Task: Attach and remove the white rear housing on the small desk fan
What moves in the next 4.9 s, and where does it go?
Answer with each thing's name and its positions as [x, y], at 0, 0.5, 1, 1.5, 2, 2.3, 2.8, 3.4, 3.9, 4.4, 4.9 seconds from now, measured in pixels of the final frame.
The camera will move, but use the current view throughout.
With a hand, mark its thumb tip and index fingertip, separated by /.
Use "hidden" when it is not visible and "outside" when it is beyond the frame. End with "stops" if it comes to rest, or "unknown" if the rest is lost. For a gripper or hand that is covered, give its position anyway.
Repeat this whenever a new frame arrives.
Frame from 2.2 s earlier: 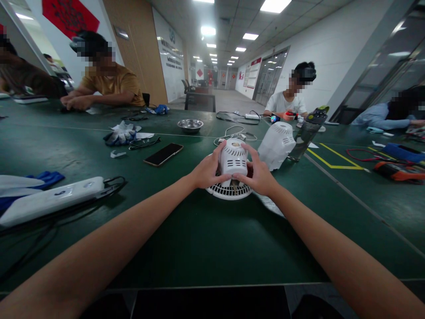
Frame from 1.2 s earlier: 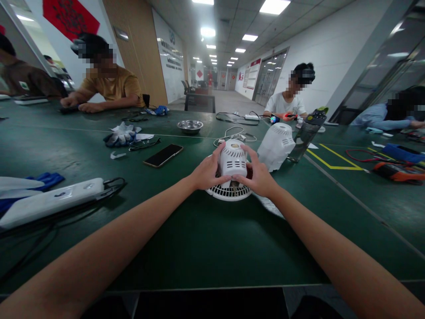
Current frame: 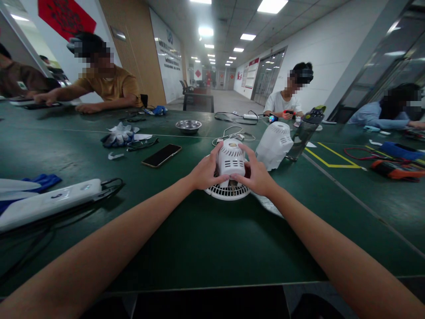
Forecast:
white fan grille with motor: [228, 185] [228, 185] [228, 185] [228, 185] [228, 185] [228, 185] [228, 185] [225, 173] [226, 155] [224, 162] [217, 161]
small white vented rear housing: [231, 159] [231, 159] [231, 159] [231, 159] [231, 158] [231, 159] [238, 156] [237, 154] [243, 156] [248, 161] [253, 159]
left hand: [229, 179]/[221, 141] [228, 179]/[222, 141] [229, 179]/[221, 141] [229, 179]/[221, 141] [229, 179]/[221, 141] [229, 178]/[221, 140] [229, 167]/[224, 143] [208, 153]/[208, 154] [207, 146]/[210, 145] [208, 148]/[207, 151] [204, 149]/[203, 152]
right hand: [231, 176]/[239, 145] [231, 176]/[239, 145] [231, 176]/[239, 145] [231, 176]/[239, 145] [231, 176]/[239, 144] [231, 176]/[239, 144] [239, 169]/[248, 140] [235, 171]/[249, 142] [246, 153]/[235, 158] [250, 156]/[258, 145] [255, 159]/[260, 155]

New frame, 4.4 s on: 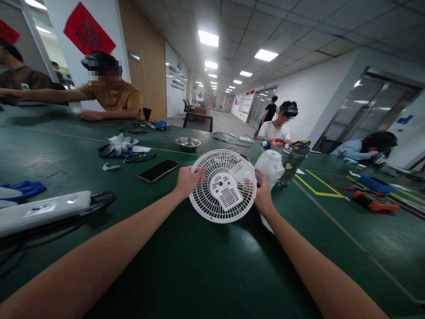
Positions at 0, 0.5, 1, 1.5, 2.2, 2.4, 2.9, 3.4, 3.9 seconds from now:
tall white plastic fan body shell: [269, 168] [269, 168] [268, 168] [267, 169] [278, 156] [258, 164] [270, 163] [278, 168] [280, 170]
right hand: [246, 179]/[253, 169] [249, 183]/[255, 179] [261, 182]/[278, 175] [259, 182]/[271, 180] [265, 170]/[280, 169] [251, 176]/[262, 173] [264, 174]/[277, 171] [274, 174]/[294, 169] [281, 173]/[299, 168]

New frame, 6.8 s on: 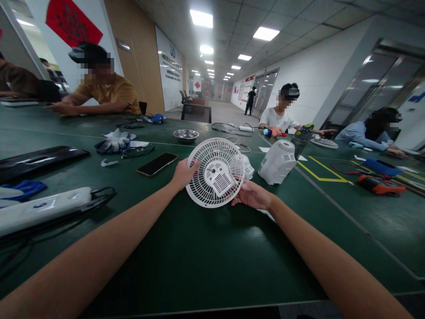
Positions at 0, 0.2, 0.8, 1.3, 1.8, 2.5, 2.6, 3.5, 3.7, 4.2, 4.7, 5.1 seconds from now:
right hand: [240, 187]/[229, 177] [237, 186]/[229, 178] [234, 182]/[228, 180] stops

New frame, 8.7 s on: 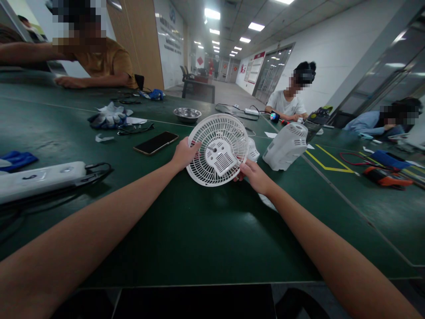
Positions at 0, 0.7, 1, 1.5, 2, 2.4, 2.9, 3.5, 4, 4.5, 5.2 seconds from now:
white fan grille with motor: [218, 151] [217, 150] [218, 151] [218, 150] [219, 149] [219, 148] [221, 147] [227, 144] [229, 154] [218, 171] [218, 171]
left hand: [200, 142]/[199, 142] [200, 143]/[198, 143] [200, 142]/[198, 143] [200, 142]/[198, 142] [199, 141]/[197, 142] [199, 140]/[197, 139] [198, 138]/[197, 140] [196, 130]/[191, 135] [201, 133]/[195, 132] [197, 134]/[196, 153] [200, 145]/[196, 155]
right hand: [238, 163]/[234, 169] [238, 163]/[233, 167] [238, 163]/[232, 167] [238, 164]/[231, 166] [237, 162]/[229, 166] [239, 159]/[232, 158] [245, 154]/[237, 149] [254, 148]/[236, 151] unknown

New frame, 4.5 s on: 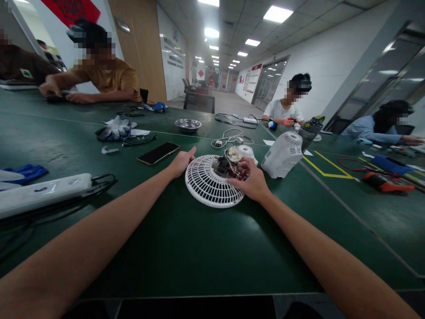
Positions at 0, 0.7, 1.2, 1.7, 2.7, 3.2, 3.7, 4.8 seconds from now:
small white vented rear housing: [248, 155] [248, 155] hidden hidden hidden [253, 147] [244, 153] [245, 153]
tall white plastic fan body shell: [282, 155] [281, 153] [253, 142] [286, 149] [285, 153] stops
left hand: [196, 145]/[196, 162] [199, 155]/[196, 164] stops
right hand: [228, 180]/[239, 160] [270, 163]/[295, 156] [248, 153]/[265, 141] [277, 157]/[302, 150] unknown

